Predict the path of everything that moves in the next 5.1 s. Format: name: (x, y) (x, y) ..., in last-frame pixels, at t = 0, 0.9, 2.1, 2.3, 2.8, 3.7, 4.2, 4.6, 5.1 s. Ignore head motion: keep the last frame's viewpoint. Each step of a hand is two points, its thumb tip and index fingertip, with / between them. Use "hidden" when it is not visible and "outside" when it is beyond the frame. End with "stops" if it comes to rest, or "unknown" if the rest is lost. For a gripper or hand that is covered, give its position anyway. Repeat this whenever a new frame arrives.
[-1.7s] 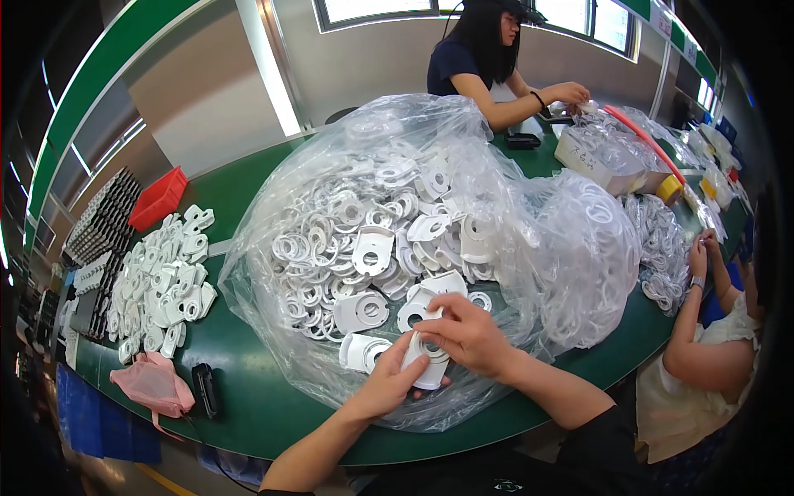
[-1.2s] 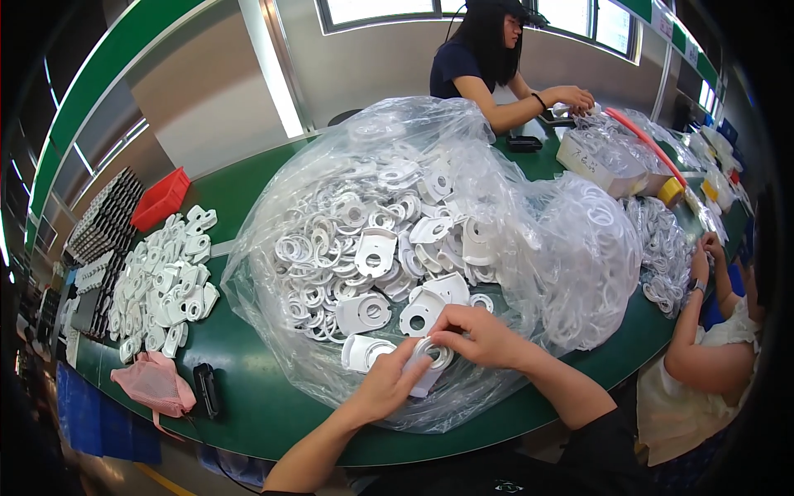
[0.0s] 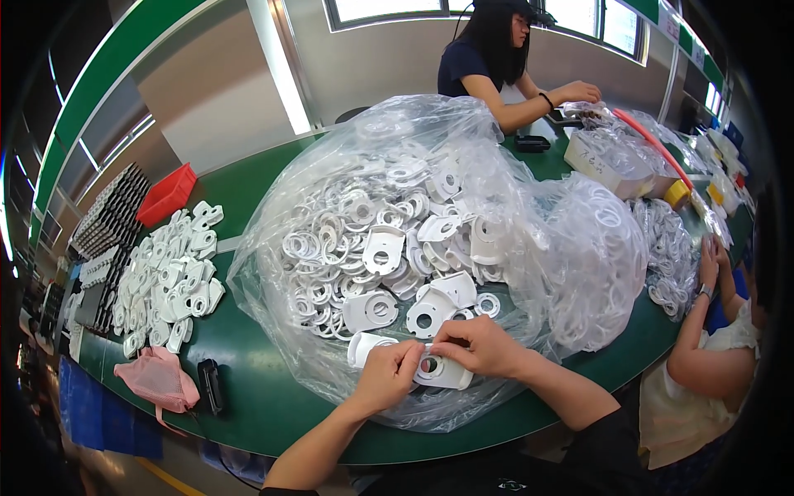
white plastic plate with round hole: (443, 368) (428, 340) hidden hidden hidden hidden hidden hidden hidden
white plastic plate with round hole: hidden hidden (417, 352) (416, 352) (422, 331) (351, 314) (296, 304) (300, 306) (292, 302)
left hand: (421, 349)/(424, 363) (430, 355)/(423, 340) (329, 312)/(320, 307) (325, 300)/(314, 294) (302, 303)/(288, 289) (330, 298)/(332, 280) (284, 294)/(295, 285) (292, 297)/(297, 289) (282, 298)/(285, 285)
right hand: (437, 350)/(439, 347) (430, 336)/(446, 334) (426, 365)/(428, 339) (428, 357)/(430, 336) (435, 333)/(433, 326) (371, 315)/(365, 296) (359, 307)/(352, 283) (365, 268)/(364, 265) (362, 252)/(356, 259)

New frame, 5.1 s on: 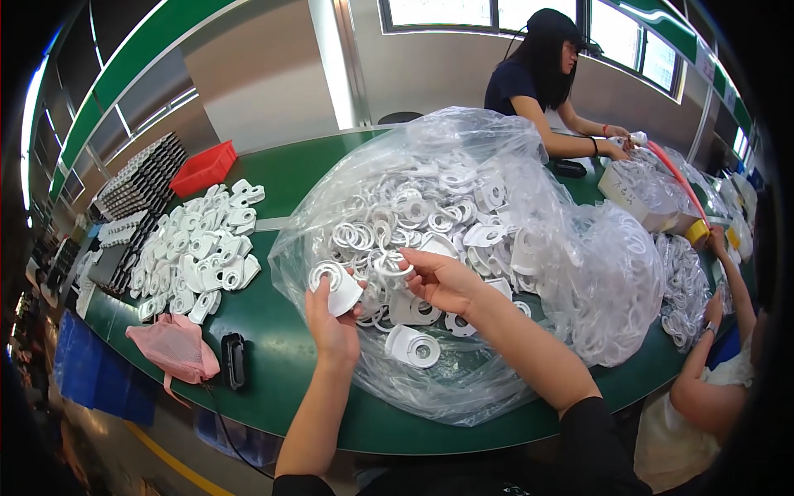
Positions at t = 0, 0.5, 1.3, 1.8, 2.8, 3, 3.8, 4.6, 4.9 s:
white plastic plate with round hole: (335, 288) (420, 313) (434, 328) (432, 334) (435, 316) (434, 334) (437, 327) hidden hidden
thin white split ring: (396, 263) (444, 294) (438, 313) (437, 319) (426, 307) (430, 333) (435, 320) hidden hidden
left hand: (327, 282)/(330, 271) (424, 326)/(417, 292) (435, 327)/(438, 305) (435, 336)/(440, 311) (423, 319)/(426, 308) (414, 317)/(427, 325) (438, 336)/(427, 304) (293, 273)/(270, 258) (386, 305)/(379, 286)
right hand: (411, 248)/(403, 255) (458, 278)/(451, 278) (446, 302)/(451, 304) (446, 301)/(447, 295) (443, 298)/(435, 298) (439, 311)/(434, 309) (432, 312)/(443, 315) (420, 368)/(415, 331) (429, 367)/(423, 327)

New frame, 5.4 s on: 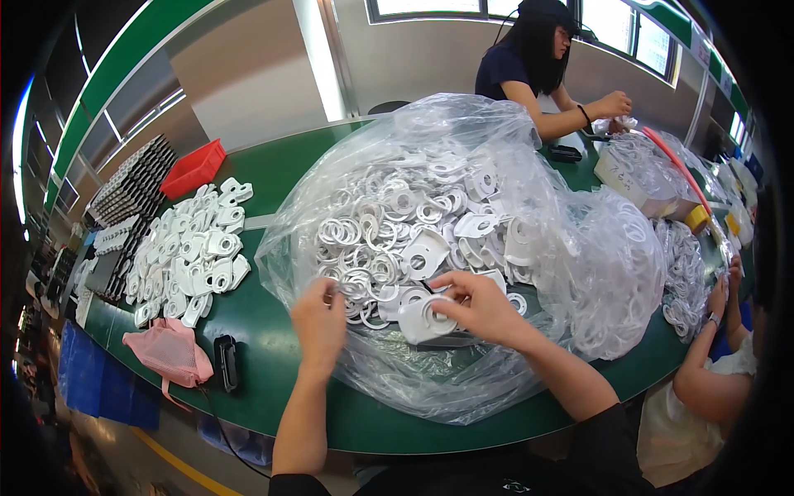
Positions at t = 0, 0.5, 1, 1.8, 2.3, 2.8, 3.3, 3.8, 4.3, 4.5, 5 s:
white plastic plate with round hole: (426, 319) (419, 334) (414, 340) (423, 342) (427, 330) (409, 316) (415, 315) (413, 314) (388, 301) stops
thin white split ring: hidden (406, 297) (429, 312) (433, 309) (437, 280) (413, 296) (418, 300) (436, 269) stops
left hand: (346, 296)/(339, 291) (400, 315)/(400, 307) (414, 329)/(412, 313) (421, 319)/(438, 314) (415, 313)/(437, 314) (395, 304)/(415, 298) (402, 312)/(423, 300) (407, 326)/(420, 298) (387, 316)/(396, 296) (381, 311)/(391, 285) (385, 314)/(386, 294)
right hand: (438, 309)/(435, 293) (427, 309)/(422, 308) (434, 297)/(422, 305) (440, 295)/(437, 292) (450, 278)/(442, 275) (441, 312)/(432, 302) (445, 296)/(441, 283) stops

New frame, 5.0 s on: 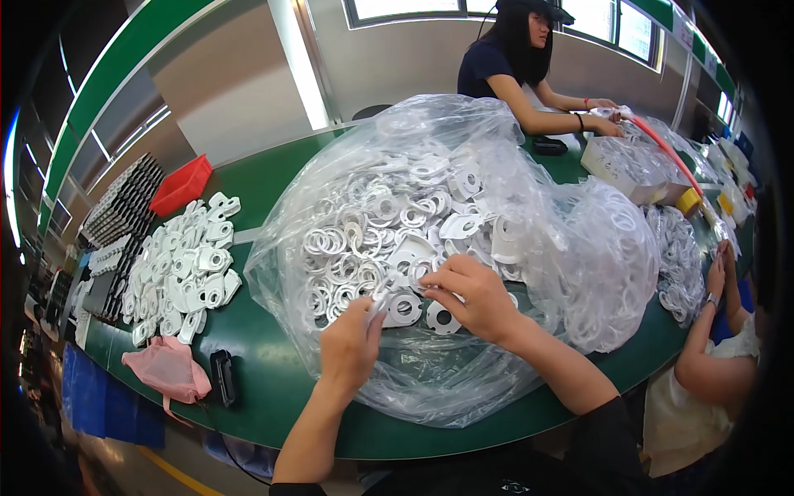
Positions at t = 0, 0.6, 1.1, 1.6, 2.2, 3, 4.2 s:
white plastic plate with round hole: (377, 305) (389, 328) (396, 322) (401, 318) (400, 322) (420, 330) (431, 346)
thin white split ring: (422, 275) (409, 293) (397, 307) (400, 305) (404, 310) hidden (420, 341)
left hand: (373, 321)/(372, 301) (398, 323)/(393, 300) (393, 315)/(404, 307) (393, 335)/(405, 303) (401, 324)/(405, 307) (417, 331)/(415, 330) (404, 327)/(405, 343)
right hand: (431, 295)/(427, 284) (430, 299)/(427, 286) (425, 315)/(407, 285) (435, 314)/(421, 308) (432, 334)/(424, 325) (428, 323)/(426, 318) (423, 326)/(421, 322)

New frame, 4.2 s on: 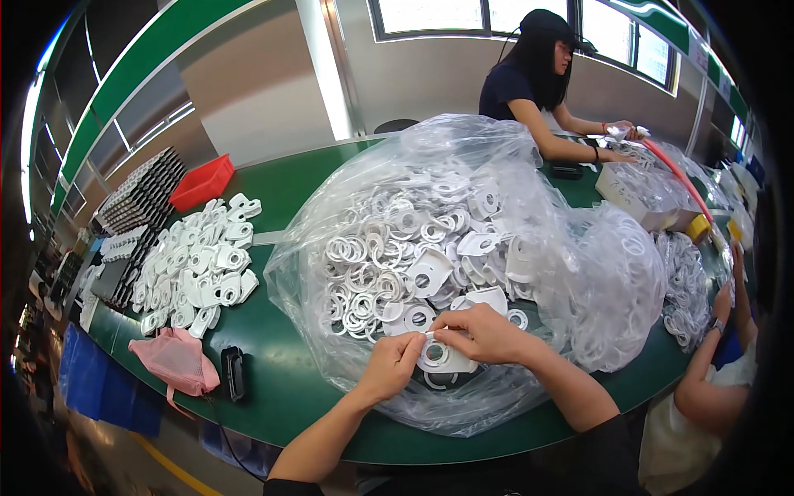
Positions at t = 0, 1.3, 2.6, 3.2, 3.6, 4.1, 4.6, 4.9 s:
white plastic plate with round hole: (457, 330) (457, 330) (477, 290) (397, 318) (416, 324) (424, 323) (424, 328) (437, 341)
thin white split ring: (440, 376) (440, 376) (440, 376) (441, 374) (463, 292) (424, 311) (429, 316) (445, 329)
left hand: (420, 336)/(419, 352) (311, 294)/(299, 275) (435, 300)/(434, 302) (384, 302)/(401, 297) (417, 333)/(421, 306) (420, 337)/(430, 309) (425, 329)/(431, 310) (443, 344)/(445, 322)
right hand: (439, 336)/(437, 333) (474, 330)/(455, 317) (484, 278)/(486, 277) (442, 349)/(449, 342) (461, 297)/(463, 292) (452, 335)/(444, 327) (451, 339)/(446, 331) (449, 317)/(443, 304)

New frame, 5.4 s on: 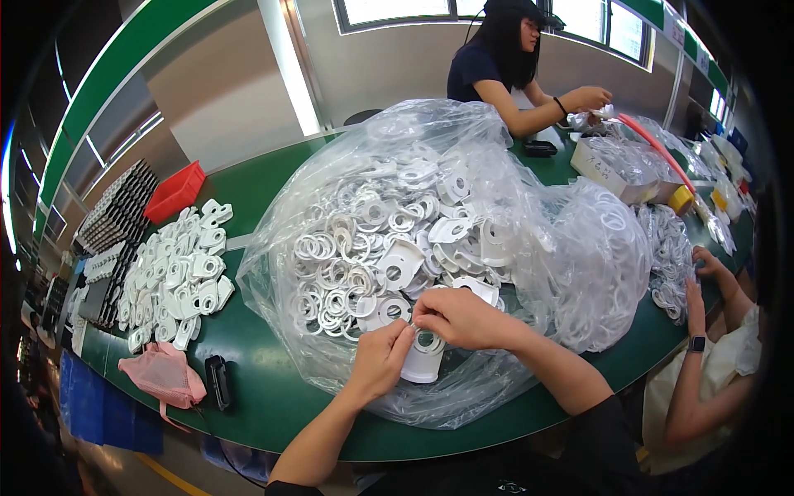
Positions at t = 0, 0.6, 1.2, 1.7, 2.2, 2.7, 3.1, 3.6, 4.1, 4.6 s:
white plastic plate with round hole: (423, 355) (420, 357) (416, 329) (422, 340) (419, 314) hidden hidden hidden hidden hidden
white plastic plate with round hole: (399, 264) (399, 264) (399, 264) (399, 264) (399, 264) (399, 264) (425, 262) (381, 315) (317, 296) (383, 310)
thin white split ring: (428, 340) (425, 345) (409, 327) (410, 337) (415, 309) hidden hidden hidden hidden hidden
left hand: (412, 329)/(407, 338) (413, 330)/(409, 339) (391, 315)/(404, 320) (398, 321)/(394, 334) (422, 333)/(407, 302) (213, 279)/(194, 280) (339, 306)/(333, 288) (373, 301)/(365, 282) (297, 286)/(312, 275) (390, 319)/(384, 290)
right hand: (420, 321)/(423, 317) (420, 329)/(422, 323) (413, 307)/(405, 305) (413, 322)/(411, 319) (416, 318)/(428, 309) (425, 286)/(406, 264) (427, 263)/(418, 248) (392, 319)/(382, 308) (385, 313)/(376, 305) (425, 256)/(415, 253)

